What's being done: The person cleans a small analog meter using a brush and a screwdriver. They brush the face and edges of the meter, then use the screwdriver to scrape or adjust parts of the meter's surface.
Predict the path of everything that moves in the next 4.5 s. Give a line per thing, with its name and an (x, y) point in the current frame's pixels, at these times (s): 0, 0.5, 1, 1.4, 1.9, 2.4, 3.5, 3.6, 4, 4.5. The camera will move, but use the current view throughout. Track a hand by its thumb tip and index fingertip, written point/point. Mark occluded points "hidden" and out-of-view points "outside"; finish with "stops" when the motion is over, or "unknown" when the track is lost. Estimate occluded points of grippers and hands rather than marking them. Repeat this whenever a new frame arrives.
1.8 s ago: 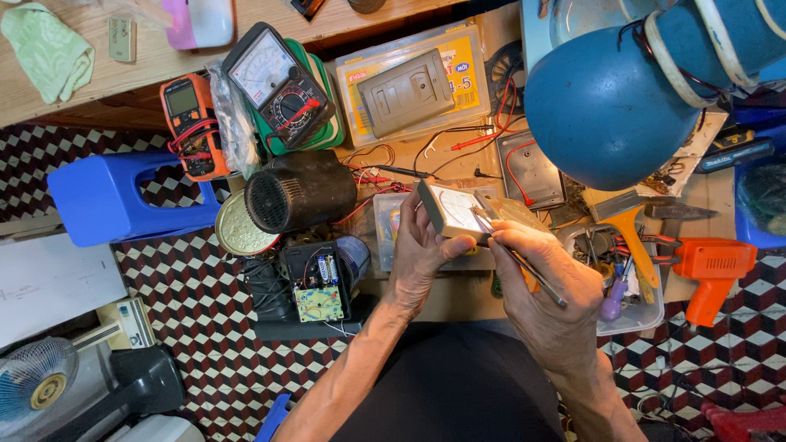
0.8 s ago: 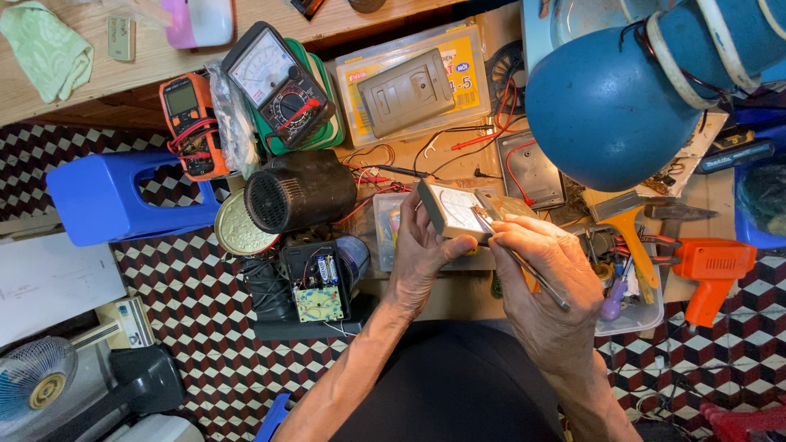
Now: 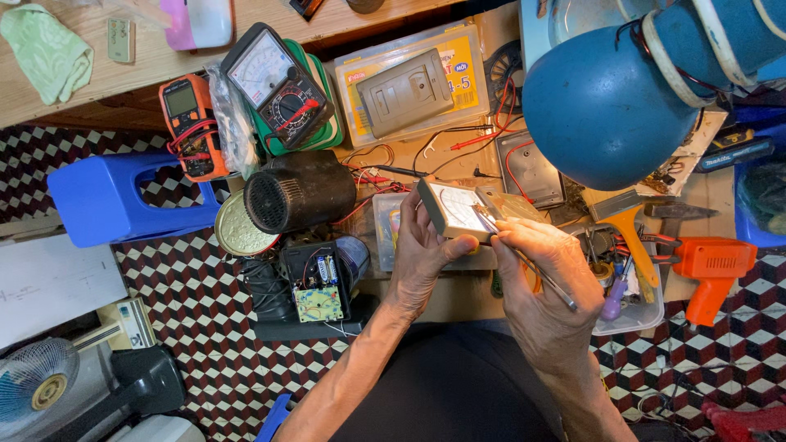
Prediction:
beige analog multimeter: (481, 220) (482, 219) (482, 220) (482, 220) (482, 219) (501, 232) (502, 255) (490, 255) (452, 243) (459, 243)
long metal tweezers: (527, 260) (529, 259) (530, 260) (530, 260) (543, 270) (662, 286) (612, 239) (617, 247) (530, 251) (519, 266)
left hand: (472, 246)/(428, 182) (472, 245)/(431, 181) (470, 247)/(429, 181) (470, 246)/(429, 182) (467, 244)/(431, 180) (461, 241)/(446, 186) (451, 229)/(478, 210) (436, 223)/(473, 204) (403, 197)/(475, 202) (414, 197)/(477, 205)
right hand: (493, 247)/(505, 231) (496, 244)/(507, 230) (496, 245)/(507, 231) (496, 247)/(507, 233) (502, 249)/(519, 235) (676, 285)/(636, 267) (642, 219)/(617, 211) (644, 218)/(610, 215) (502, 253)/(490, 237) (511, 234)/(489, 234)

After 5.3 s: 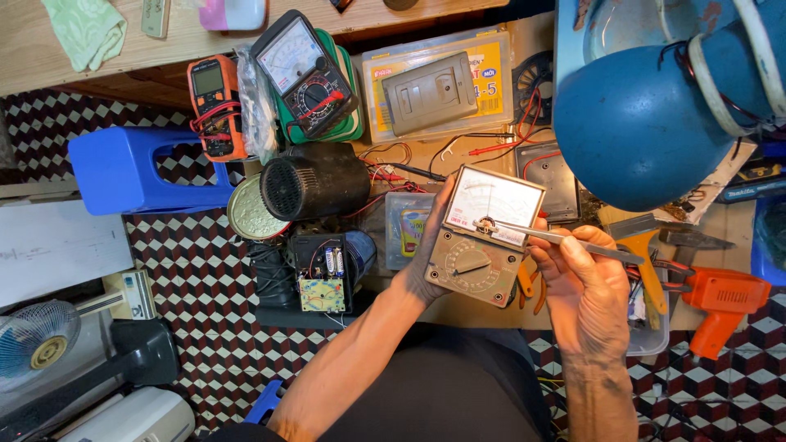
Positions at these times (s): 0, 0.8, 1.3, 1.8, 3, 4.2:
beige analog multimeter: (484, 237) (499, 231) stops
long metal tweezers: (567, 242) (585, 238) (582, 239) (576, 241) (569, 243) (570, 242)
left hand: (451, 174)/(525, 191) (465, 169)/(532, 184) (472, 172)/(537, 188) (467, 179)/(528, 191) stops
right hand: (571, 244)/(575, 235) (584, 239)/(592, 228) (585, 239)/(586, 231) (579, 240)/(580, 234) stops

